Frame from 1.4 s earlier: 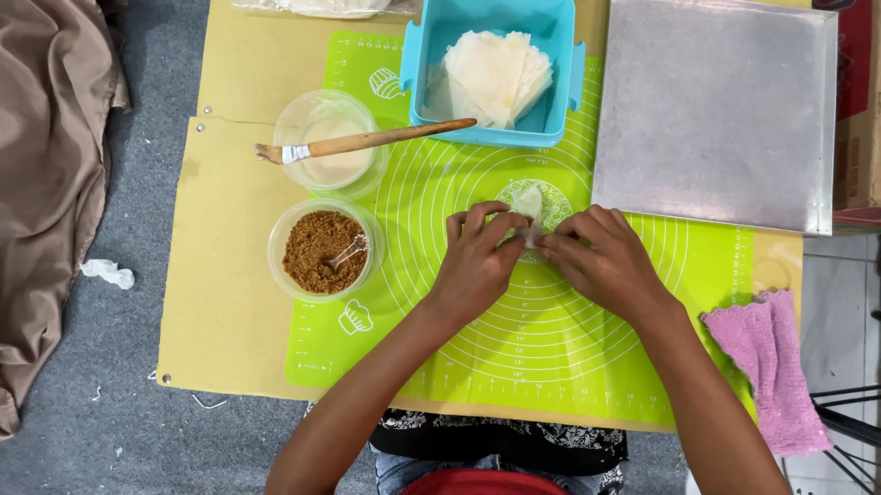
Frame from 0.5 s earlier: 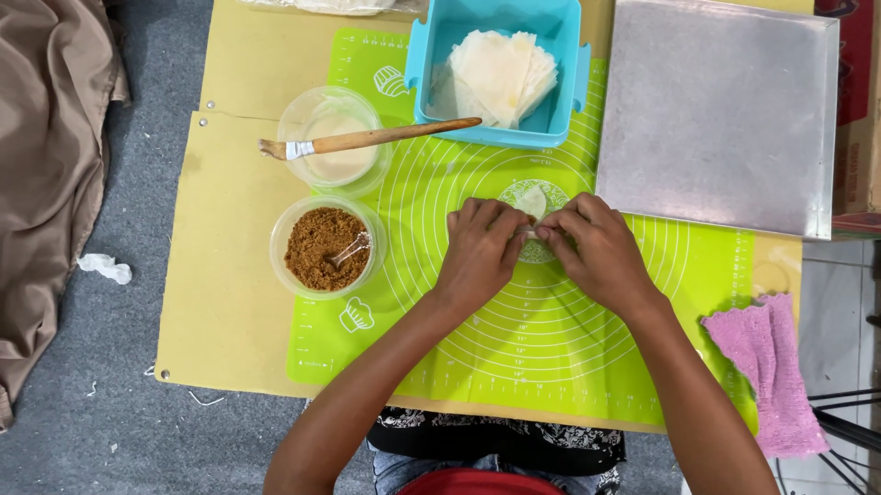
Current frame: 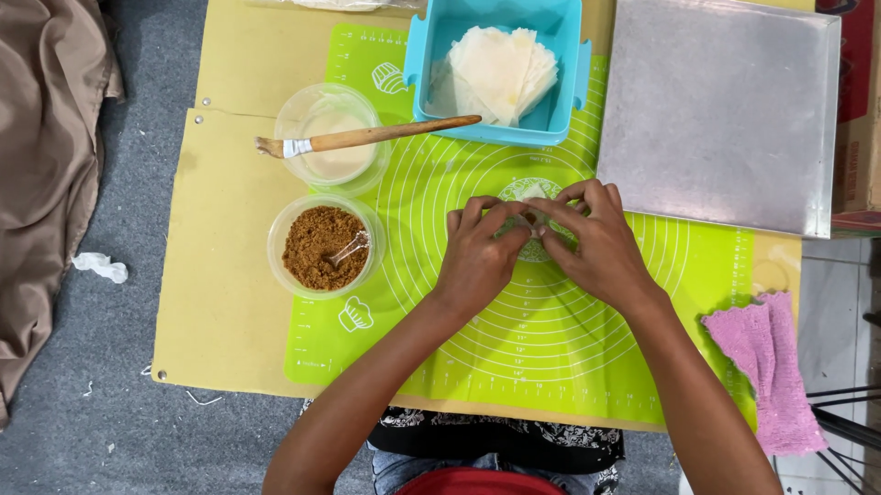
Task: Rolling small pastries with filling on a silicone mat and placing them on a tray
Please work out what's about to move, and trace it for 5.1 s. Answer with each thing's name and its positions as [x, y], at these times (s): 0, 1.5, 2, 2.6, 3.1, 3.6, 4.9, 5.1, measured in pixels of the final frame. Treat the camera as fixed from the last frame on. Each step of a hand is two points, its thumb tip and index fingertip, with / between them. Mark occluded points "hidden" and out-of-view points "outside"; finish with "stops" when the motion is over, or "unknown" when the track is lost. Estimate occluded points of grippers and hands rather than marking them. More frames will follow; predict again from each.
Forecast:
left hand: [521, 234]/[525, 238] [524, 233]/[526, 233] [522, 233]/[526, 231] [520, 229]/[521, 231] [522, 233]/[521, 232] [522, 226]/[526, 228] [519, 240]/[529, 223] [520, 235]/[528, 218]
right hand: [544, 232]/[532, 206] [551, 232]/[547, 232] [550, 232]/[544, 231] [550, 232]/[546, 230] [551, 224]/[547, 218] [547, 221]/[544, 220] stops

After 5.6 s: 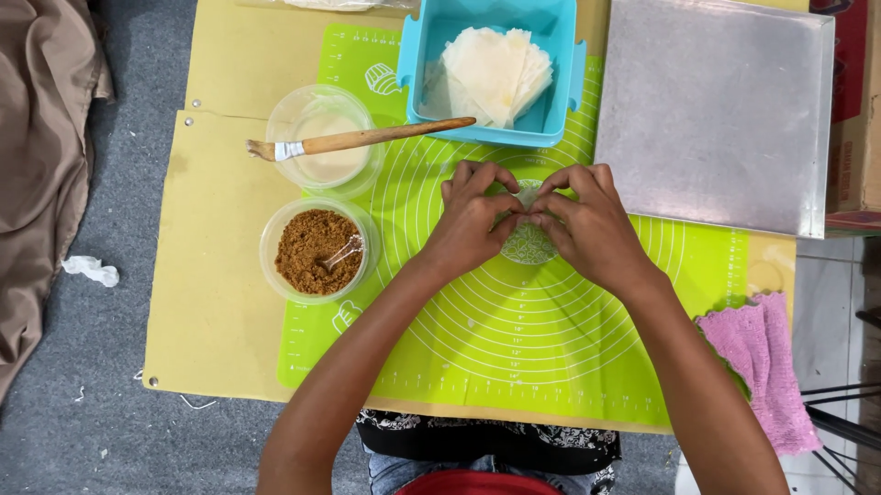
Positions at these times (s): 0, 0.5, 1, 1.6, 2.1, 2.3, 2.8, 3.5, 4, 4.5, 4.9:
left hand: [518, 221]/[517, 220] [513, 210]/[508, 211] [507, 206]/[513, 207] [519, 218]/[518, 220] [518, 212]/[517, 211] [517, 208]/[517, 209] [525, 206]/[524, 213] [521, 205]/[514, 204] [527, 195]/[524, 202] [515, 205]/[521, 200] [516, 195]/[515, 200]
right hand: [540, 217]/[538, 213] [542, 213]/[542, 207] [538, 209]/[537, 211] [539, 213]/[539, 217] [546, 210]/[542, 206] [544, 208]/[540, 202] [539, 204]/[539, 200] [543, 199]/[539, 201] [545, 192]/[542, 189] [546, 193]/[544, 193] [555, 187]/[548, 188]

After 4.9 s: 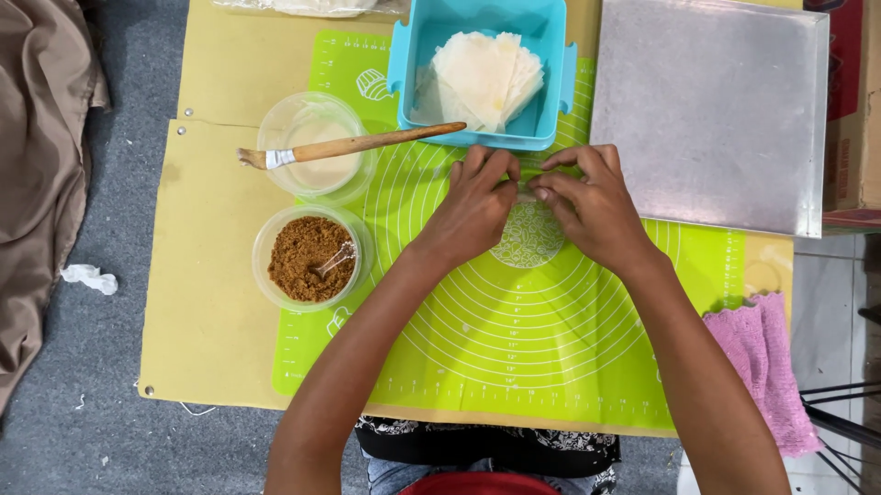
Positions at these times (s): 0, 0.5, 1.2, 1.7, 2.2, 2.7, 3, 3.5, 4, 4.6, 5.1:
small rolled pastry: [524, 193] [536, 191] [544, 193] [545, 189] [545, 194] [564, 190] [574, 189] [639, 109] [642, 48] [624, 34] [624, 33]
left hand: [508, 199]/[506, 204] [520, 195]/[520, 199] [537, 197]/[535, 192] [541, 200]/[536, 198] [539, 203]/[539, 199] [559, 215]/[547, 199] [561, 207]/[557, 200] [634, 184]/[629, 133] [665, 152]/[650, 89] [636, 129]/[626, 67] [647, 135]/[638, 73]
right hand: [546, 190]/[540, 192] [534, 203]/[540, 174] [552, 193]/[558, 166] [545, 201]/[555, 178] [567, 189]/[564, 176] [575, 189]/[575, 172] [585, 193]/[582, 172] [641, 113]/[660, 104] [645, 50]/[658, 44] [634, 32]/[638, 26] [635, 37]/[639, 27]

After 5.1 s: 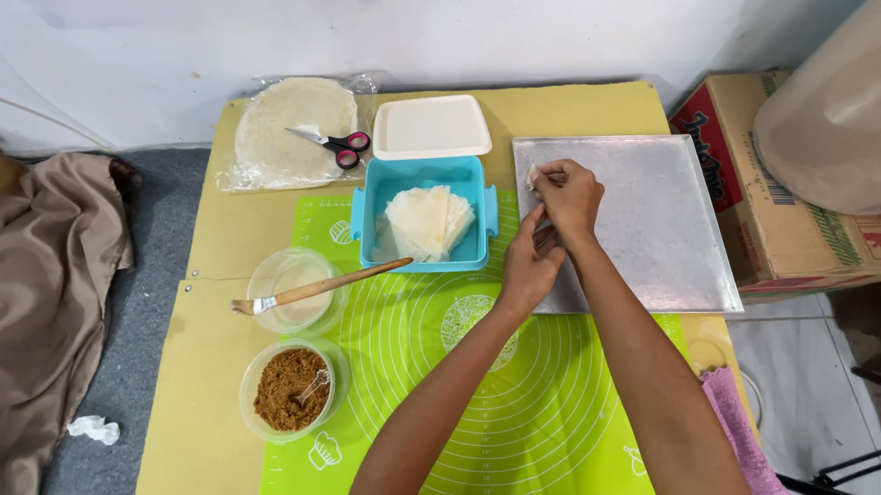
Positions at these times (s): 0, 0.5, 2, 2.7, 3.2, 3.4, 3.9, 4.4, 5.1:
small rolled pastry: [531, 177] [529, 175] [510, 184] stops
thin triangular pastry wrapper: hidden hidden hidden hidden hidden [421, 241] [427, 222] [438, 238] [398, 273]
thin triangular pastry wrapper: hidden hidden hidden hidden hidden hidden [432, 218] [462, 239] [434, 229]
left hand: [563, 251]/[546, 205] [554, 259]/[540, 211] [445, 304]/[445, 286] [435, 303]/[439, 285] [435, 304]/[441, 286] [431, 300]/[432, 272] [424, 226]/[425, 214] [442, 241]/[447, 217] [387, 280]/[386, 255]
right hand: [539, 180]/[541, 173] [543, 174]/[540, 169] [425, 249]/[430, 243] [422, 245]/[429, 242] [424, 241]/[431, 242] [423, 230]/[426, 225] [432, 214]/[430, 211] [465, 227]/[460, 226] [426, 197]/[431, 202]

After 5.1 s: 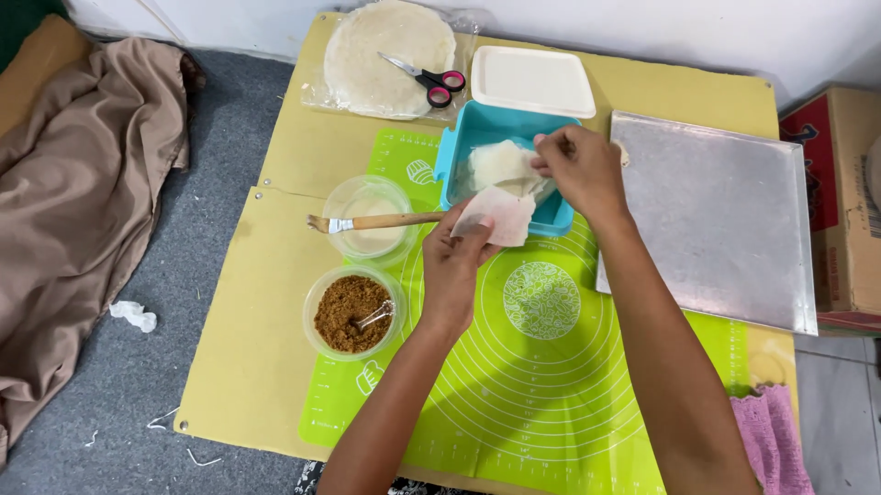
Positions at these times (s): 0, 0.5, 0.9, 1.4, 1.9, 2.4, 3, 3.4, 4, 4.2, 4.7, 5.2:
thin triangular pastry wrapper: [497, 216] [544, 305] [543, 319] [530, 331] [543, 320] [546, 318] [547, 315] [542, 303] stops
left hand: [486, 220]/[487, 196] [528, 306]/[545, 268] [529, 311]/[535, 282] [519, 325]/[518, 306] [534, 309]/[547, 281] [519, 329]/[520, 300] [523, 313]/[522, 291] [519, 301]/[515, 295] [512, 305]/[513, 312] [513, 313]/[512, 311] [411, 367]/[410, 361] [372, 351]/[397, 342]
right hand: [534, 146]/[535, 152] [567, 318]/[559, 281] [564, 316]/[565, 305] [579, 313]/[571, 293] [557, 323]/[559, 288] [564, 317]/[567, 293] [565, 304]/[567, 286] [562, 304]/[569, 286] [564, 313]/[559, 301] [562, 311]/[556, 299] [422, 313]/[422, 301] [374, 315]/[377, 311]

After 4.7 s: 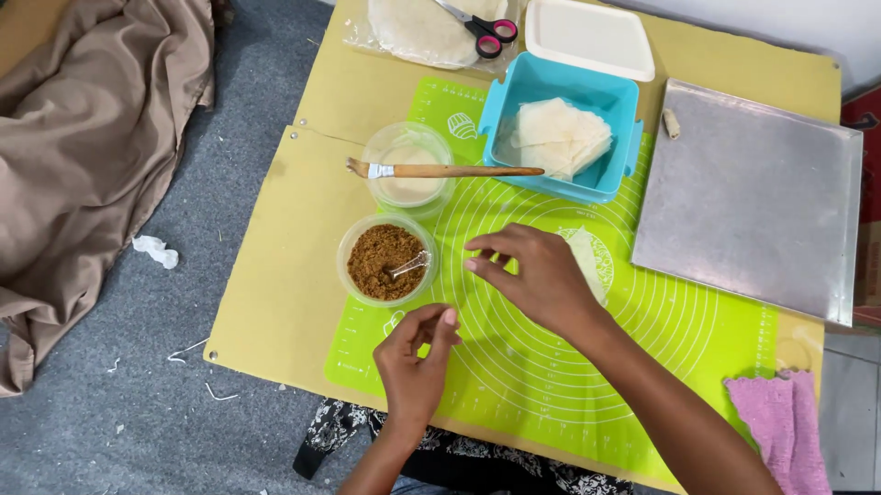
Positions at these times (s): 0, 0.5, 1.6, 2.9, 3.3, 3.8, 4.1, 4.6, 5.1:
small clear plastic spoon: [409, 265] [403, 266] [431, 255] [606, 269] [603, 273] [601, 273] [601, 275] [604, 275] [609, 274]
left hand: [452, 316]/[450, 311] [410, 300]/[434, 294] [413, 298]/[430, 292] [532, 279]/[546, 245] [556, 276]/[583, 250] [556, 280]/[577, 254] [561, 282]/[578, 255] [561, 282]/[577, 255] [576, 280]/[580, 253]
right hand: [467, 264]/[465, 253] [417, 263]/[420, 259] [453, 243]/[452, 247] [650, 269]/[653, 264] [635, 278]/[640, 271] [633, 283]/[641, 275] [633, 283]/[640, 276] [635, 286]/[640, 279] [643, 287]/[651, 279]

